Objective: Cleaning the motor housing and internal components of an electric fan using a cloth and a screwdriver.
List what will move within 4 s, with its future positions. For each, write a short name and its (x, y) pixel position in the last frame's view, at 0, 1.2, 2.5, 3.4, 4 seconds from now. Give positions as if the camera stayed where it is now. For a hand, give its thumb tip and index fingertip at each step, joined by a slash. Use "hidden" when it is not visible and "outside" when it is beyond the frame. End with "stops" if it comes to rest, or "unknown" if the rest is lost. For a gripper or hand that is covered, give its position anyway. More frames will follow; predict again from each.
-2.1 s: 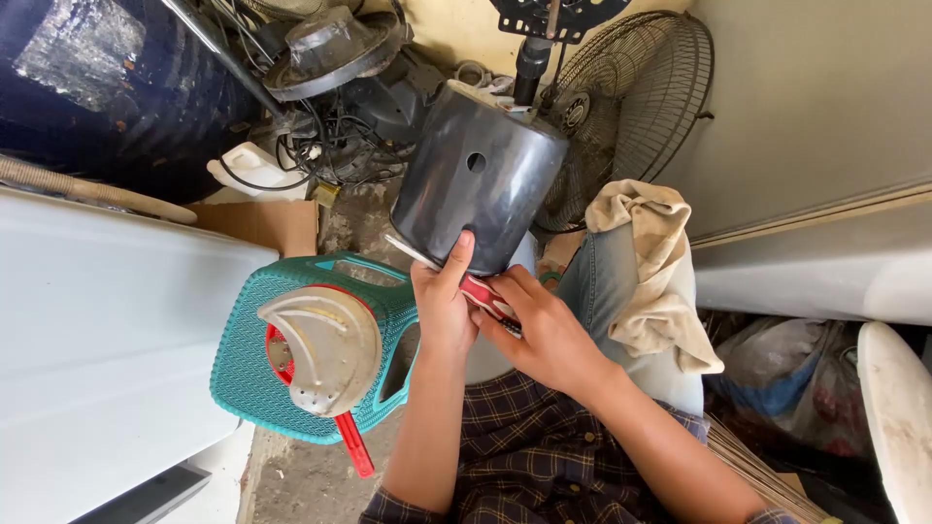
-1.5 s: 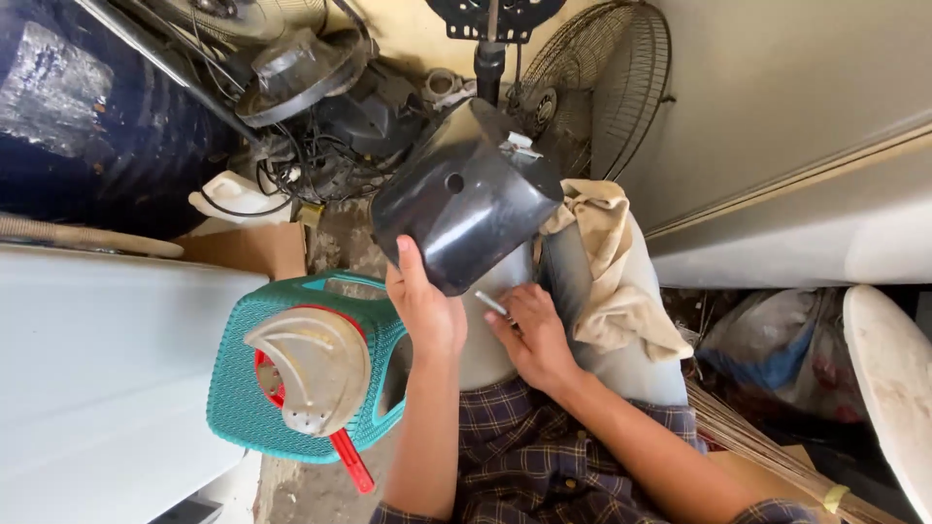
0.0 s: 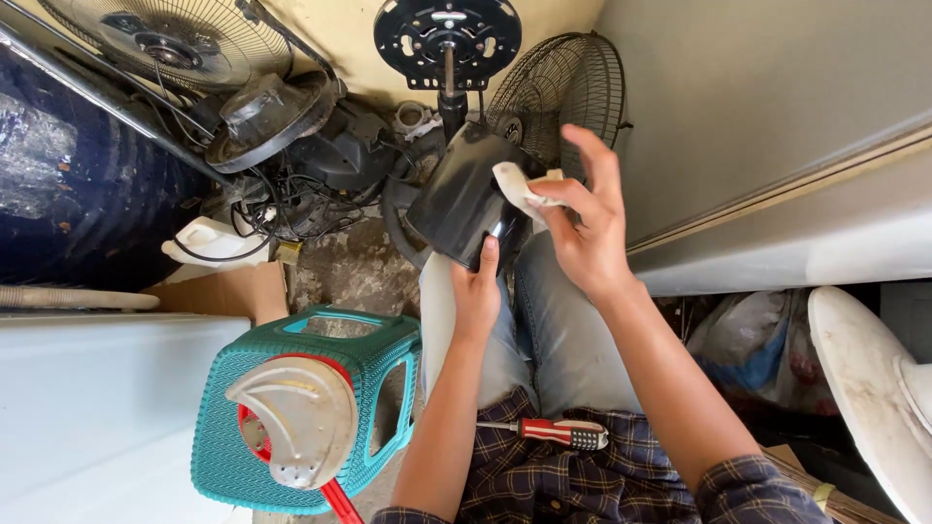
cream cleaning cloth: (527, 196) (593, 263) (601, 249) (602, 247) (612, 250)
left hand: (490, 239)/(468, 215) (413, 233)/(431, 207) (478, 235)/(459, 207) (454, 228)/(452, 205) (496, 246)/(471, 220)
right hand: (536, 188)/(532, 186) (496, 249)/(489, 241) (525, 202)/(530, 193) (515, 202)/(518, 194) (538, 203)/(543, 202)

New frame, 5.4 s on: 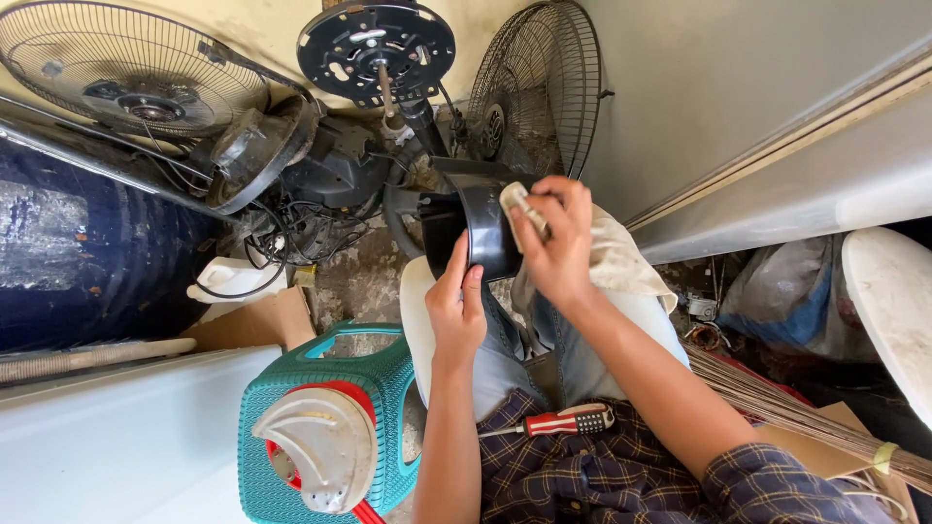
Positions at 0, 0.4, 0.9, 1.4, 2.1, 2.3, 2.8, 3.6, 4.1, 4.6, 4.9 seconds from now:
black plastic fan motor housing: (475, 220) (478, 220) (484, 215) (483, 215) (467, 223) (462, 225) (464, 229) (467, 233) (471, 230) (460, 205) (462, 226)
cream cleaning cloth: (604, 250) (611, 254) (596, 253) (596, 255) (603, 250) (598, 250) (608, 253) (598, 256) (603, 261) (511, 225) (545, 268)
left hand: (474, 271)/(465, 240) (492, 252)/(499, 255) (477, 262)/(490, 276) (483, 256)/(494, 271) (495, 275)/(504, 288) (497, 270)/(502, 284) (517, 265)/(498, 292) (516, 267)/(498, 299) (522, 264)/(492, 301) (509, 271)/(491, 309) (479, 299)/(465, 331)
right hand: (517, 206)/(524, 206) (521, 230)/(523, 223) (505, 266)/(501, 257) (505, 278)/(499, 269) (497, 195)/(496, 192) (479, 203)/(478, 198) (515, 212)/(517, 215) (494, 229)/(492, 232) (512, 238)/(518, 248) outside/(617, 341) outside/(566, 379)

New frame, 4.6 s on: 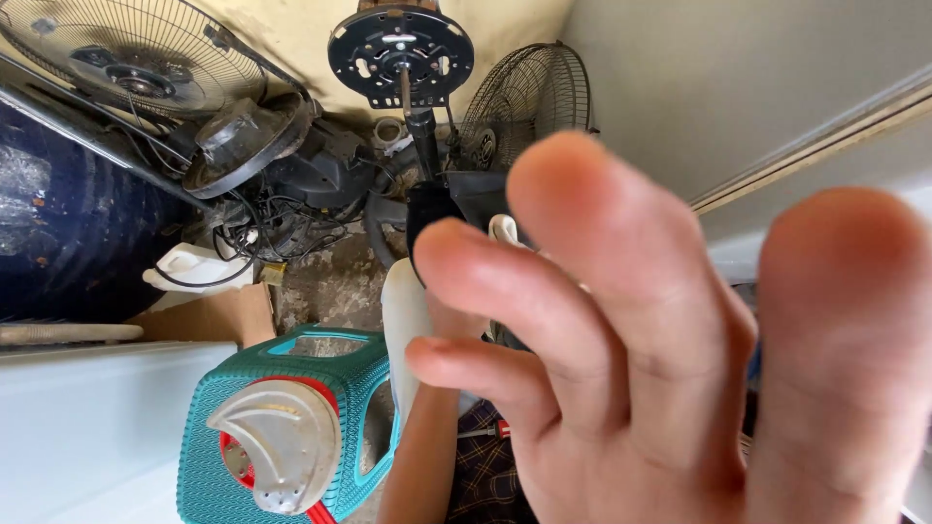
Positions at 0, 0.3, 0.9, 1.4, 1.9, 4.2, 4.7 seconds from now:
black plastic fan motor housing: (459, 208) (456, 230) (469, 223) (450, 232) (467, 230) stops
cream cleaning cloth: (504, 231) (530, 276) (524, 256) (536, 269) (535, 262) (555, 268) (538, 264)
left hand: (498, 275)/(477, 310) (465, 301)/(448, 330) (498, 276)/(476, 303) (488, 265)/(465, 298) (506, 265)/(482, 300) (506, 275)/(477, 302) (505, 275)/(477, 310)
right hand: (669, 468)/(665, 254) (571, 448)/(603, 307) (560, 205)/(579, 188) (609, 257)/(623, 243) (615, 287)/(627, 279) outside (534, 240)/(516, 222)

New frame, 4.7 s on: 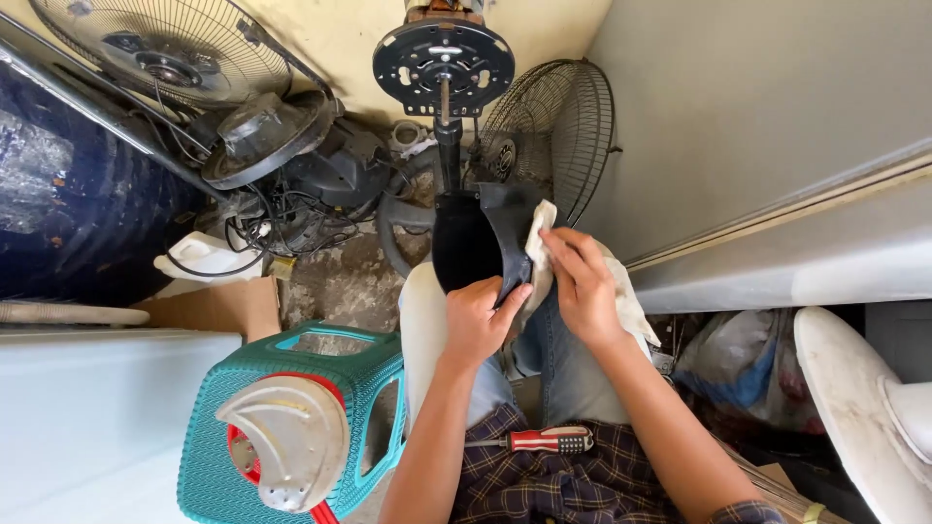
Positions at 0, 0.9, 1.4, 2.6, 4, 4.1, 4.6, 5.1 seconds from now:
black plastic fan motor housing: (492, 242) (489, 249) (497, 250) (493, 248) (495, 245) (485, 239) (466, 237) (439, 240)
cream cleaning cloth: (561, 277) (599, 275) (605, 278) (599, 280) (582, 228) (601, 285) (614, 283) (578, 273)
left hand: (528, 285)/(498, 318) (525, 289)/(497, 326) (525, 290)/(500, 324) (522, 282)/(496, 323) (476, 288)/(467, 324) (462, 284)/(455, 320) (431, 282)/(440, 311) (389, 273)/(405, 250)
right hand: (559, 253)/(543, 233) (501, 233)/(492, 222) (524, 241)/(520, 224) (514, 246)/(503, 231) (573, 244)/(561, 224) (531, 283)/(518, 264) (540, 262)/(525, 244) (481, 257)/(467, 242)

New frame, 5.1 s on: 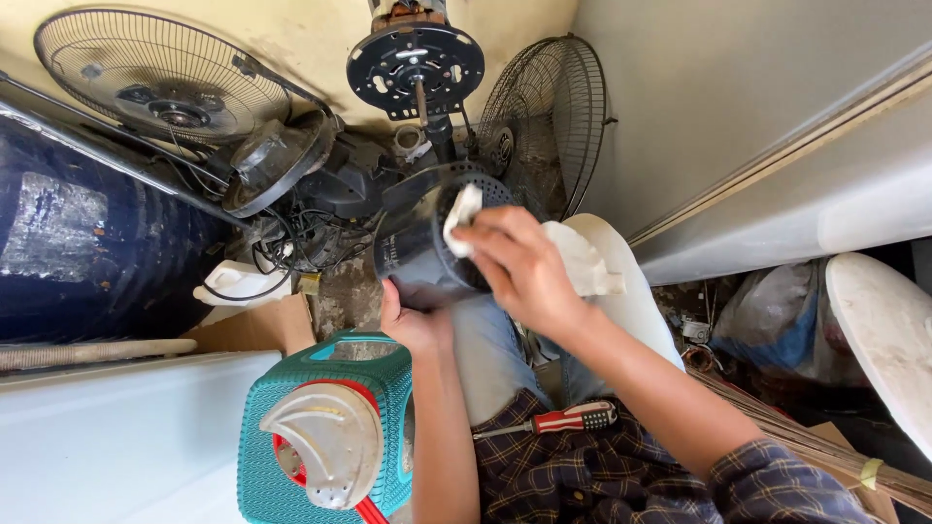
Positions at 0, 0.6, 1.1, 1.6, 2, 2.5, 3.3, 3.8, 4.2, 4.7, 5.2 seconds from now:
black plastic fan motor housing: (437, 237) (452, 238) (453, 245) (459, 237) (461, 248) (463, 263) (448, 265) (411, 256) (404, 252) (406, 245) (422, 279)
cream cleaning cloth: (565, 250) (514, 229) (489, 202) (498, 198) (491, 194) (469, 188) (485, 229) (447, 241) (428, 222) (436, 228) (471, 268)
left hand: (393, 275)/(407, 252) (393, 285)/(404, 270) (372, 276)/(390, 282) (497, 286)/(400, 210) (505, 301)/(412, 230) (505, 314)/(409, 254) (494, 320)/(391, 267) (464, 296)/(356, 250) (459, 292)/(350, 248) (459, 282)/(350, 243) (401, 328)/(335, 270)
right hand: (470, 248)/(453, 235) (541, 231)/(532, 220) (497, 229)/(483, 212) (507, 220)/(501, 206) (508, 213)/(494, 203) (488, 203)/(475, 191) (502, 246)/(487, 238) (466, 258)/(449, 252) (447, 238)/(431, 234) (453, 246)/(439, 238) (480, 282)/(471, 262)

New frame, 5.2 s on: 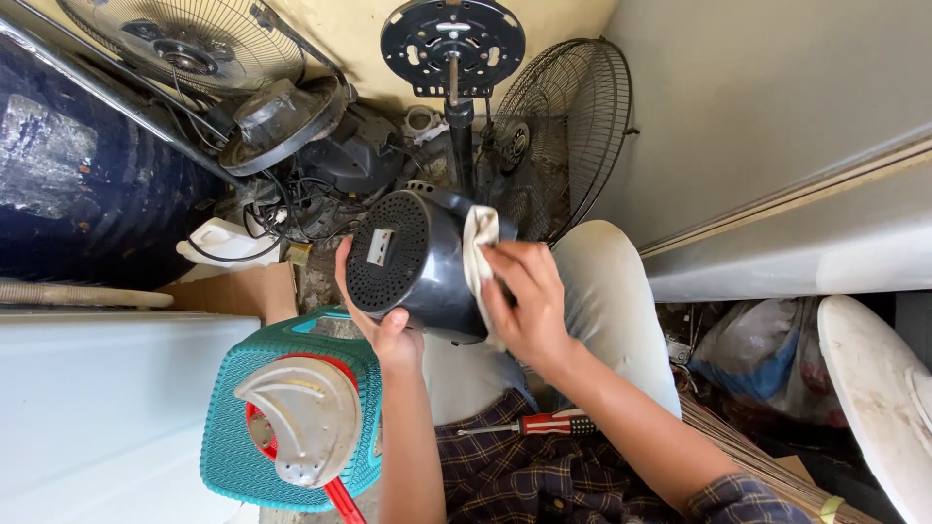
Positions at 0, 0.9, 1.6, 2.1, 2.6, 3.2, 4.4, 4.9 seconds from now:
black plastic fan motor housing: (427, 263) (450, 262) (453, 257) (450, 252) (455, 248) (448, 248) (462, 269) (461, 269)
cream cleaning cloth: (481, 259) (463, 212) (460, 209) (459, 215) (465, 230) (519, 255) (505, 225) (513, 229)
left hand: (400, 312)/(337, 242) (446, 290)/(416, 193) (468, 312)/(405, 217) (482, 308)/(400, 234) (472, 309)/(384, 241) (454, 313)/(365, 242) (507, 335)/(415, 281) (495, 373)/(423, 320)
right hand: (488, 275)/(481, 254) (468, 235)/(462, 220) (462, 230)/(460, 225) (461, 237)/(455, 232) (461, 257)/(456, 246) (517, 276)/(511, 270) (503, 246)/(499, 241) (513, 256)/(495, 232)

